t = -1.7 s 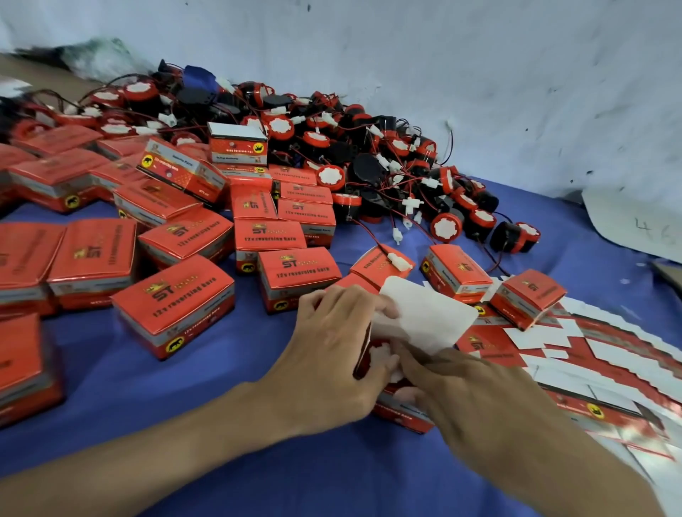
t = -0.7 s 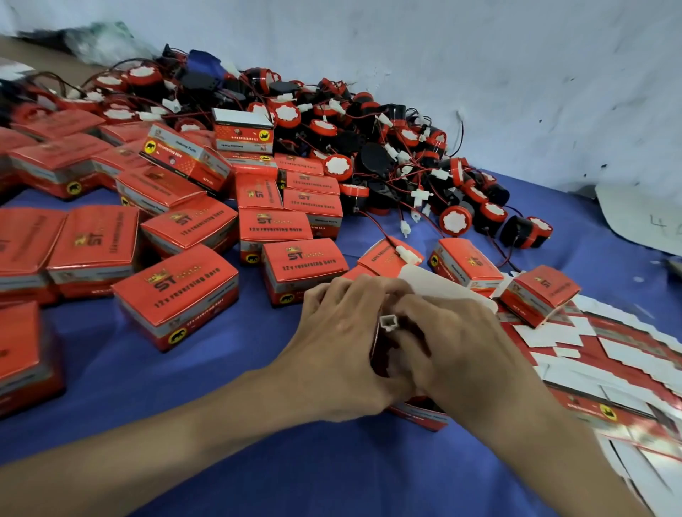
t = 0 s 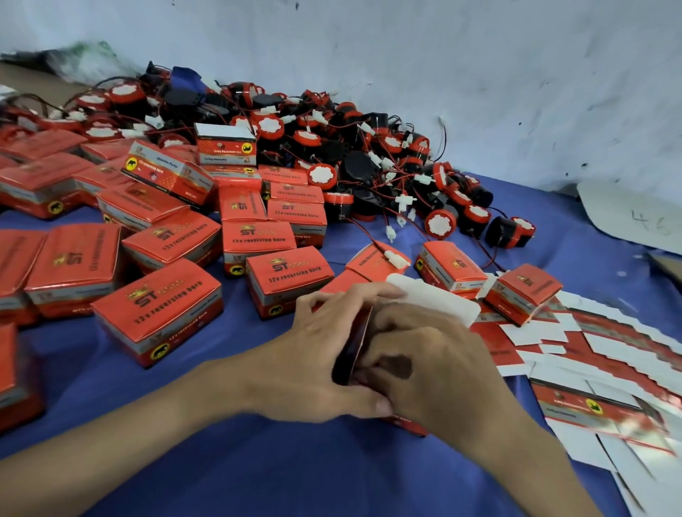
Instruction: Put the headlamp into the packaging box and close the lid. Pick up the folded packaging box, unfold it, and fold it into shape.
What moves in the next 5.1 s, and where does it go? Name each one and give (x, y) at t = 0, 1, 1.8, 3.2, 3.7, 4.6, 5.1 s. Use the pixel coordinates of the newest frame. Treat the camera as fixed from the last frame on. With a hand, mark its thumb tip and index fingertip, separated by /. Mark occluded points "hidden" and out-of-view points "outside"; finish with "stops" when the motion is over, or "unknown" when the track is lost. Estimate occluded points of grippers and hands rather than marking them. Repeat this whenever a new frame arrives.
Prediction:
red packaging box: (400, 373) (388, 387) (391, 394) (224, 381) stops
red packaging box: (492, 341) (492, 341) (492, 341) (461, 299) (412, 304) (413, 316) (414, 325)
left hand: (398, 408)/(412, 297) (405, 395)/(405, 342) (385, 384)/(398, 345) (374, 321)/(349, 311) (399, 216)/(418, 242) unknown
right hand: (361, 369)/(358, 379) (413, 391)/(413, 359) (416, 392)/(414, 362) (501, 307)/(477, 289) (450, 280)/(435, 281) unknown

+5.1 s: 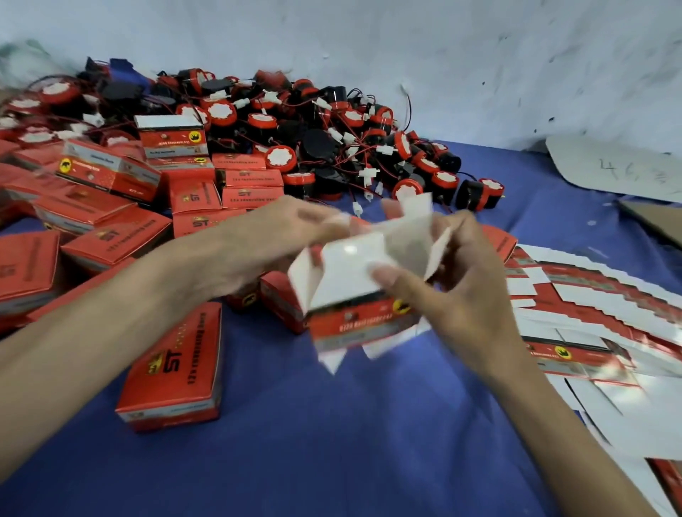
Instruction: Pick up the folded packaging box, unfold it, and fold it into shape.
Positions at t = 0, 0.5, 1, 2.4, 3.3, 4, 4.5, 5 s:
red packaging box: (364, 293) (378, 272) (386, 279) (371, 308) (407, 239) (294, 277) (264, 239) (292, 267)
left hand: (377, 229)/(379, 241) (362, 186)/(358, 146) (363, 189)/(404, 189) (363, 242)/(384, 255) (412, 275)/(399, 208) (303, 241)/(287, 139) (272, 216)/(244, 185) (282, 223)/(273, 190)
right hand: (363, 275)/(415, 243) (421, 251)/(443, 236) (463, 240)/(441, 205) (403, 253)/(388, 308) (422, 232)/(387, 215) (368, 141)/(355, 153) (302, 161)/(309, 170) (273, 206)/(281, 116)

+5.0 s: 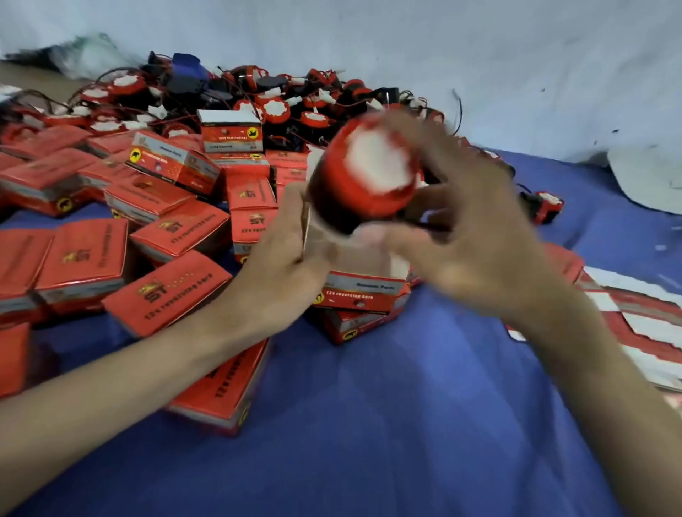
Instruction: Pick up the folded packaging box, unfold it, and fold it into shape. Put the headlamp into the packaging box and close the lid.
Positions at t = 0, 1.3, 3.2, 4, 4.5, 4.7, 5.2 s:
red packaging box: (360, 277) (362, 274) (367, 276) (365, 286) (366, 285) (363, 286) (362, 291)
red and black headlamp: (365, 174) (352, 258) (366, 259) (367, 280) hidden hidden hidden
left hand: (349, 229)/(349, 195) (377, 268)/(345, 196) (385, 200)/(358, 182) (360, 250)/(362, 232) (384, 272)/(389, 236) (393, 277)/(388, 232) (366, 274)/(386, 230)
right hand: (357, 214)/(370, 120) (433, 230)/(460, 239) (395, 221)/(378, 202) (406, 229)/(376, 237) (394, 267)/(385, 246) (391, 273)/(386, 249) (391, 274)/(387, 249)

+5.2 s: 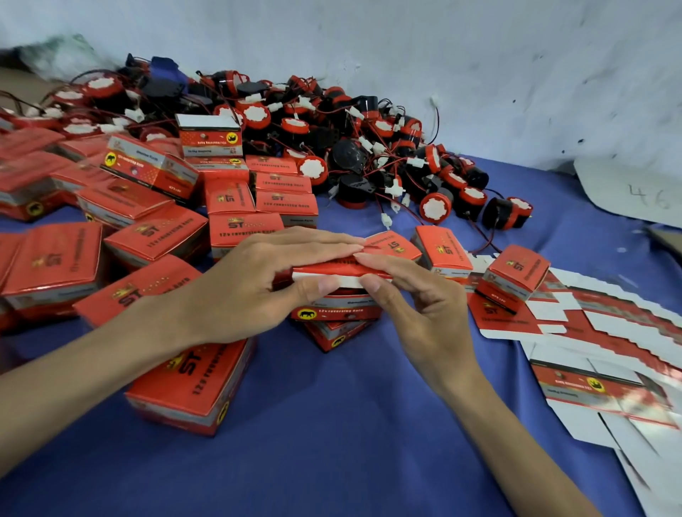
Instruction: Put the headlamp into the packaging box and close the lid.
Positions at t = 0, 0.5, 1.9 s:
left hand: (339, 274)/(359, 232) (337, 272)/(360, 232) (343, 328)/(353, 245)
right hand: (364, 274)/(360, 250) (365, 279)/(361, 260) (340, 319)/(355, 253)

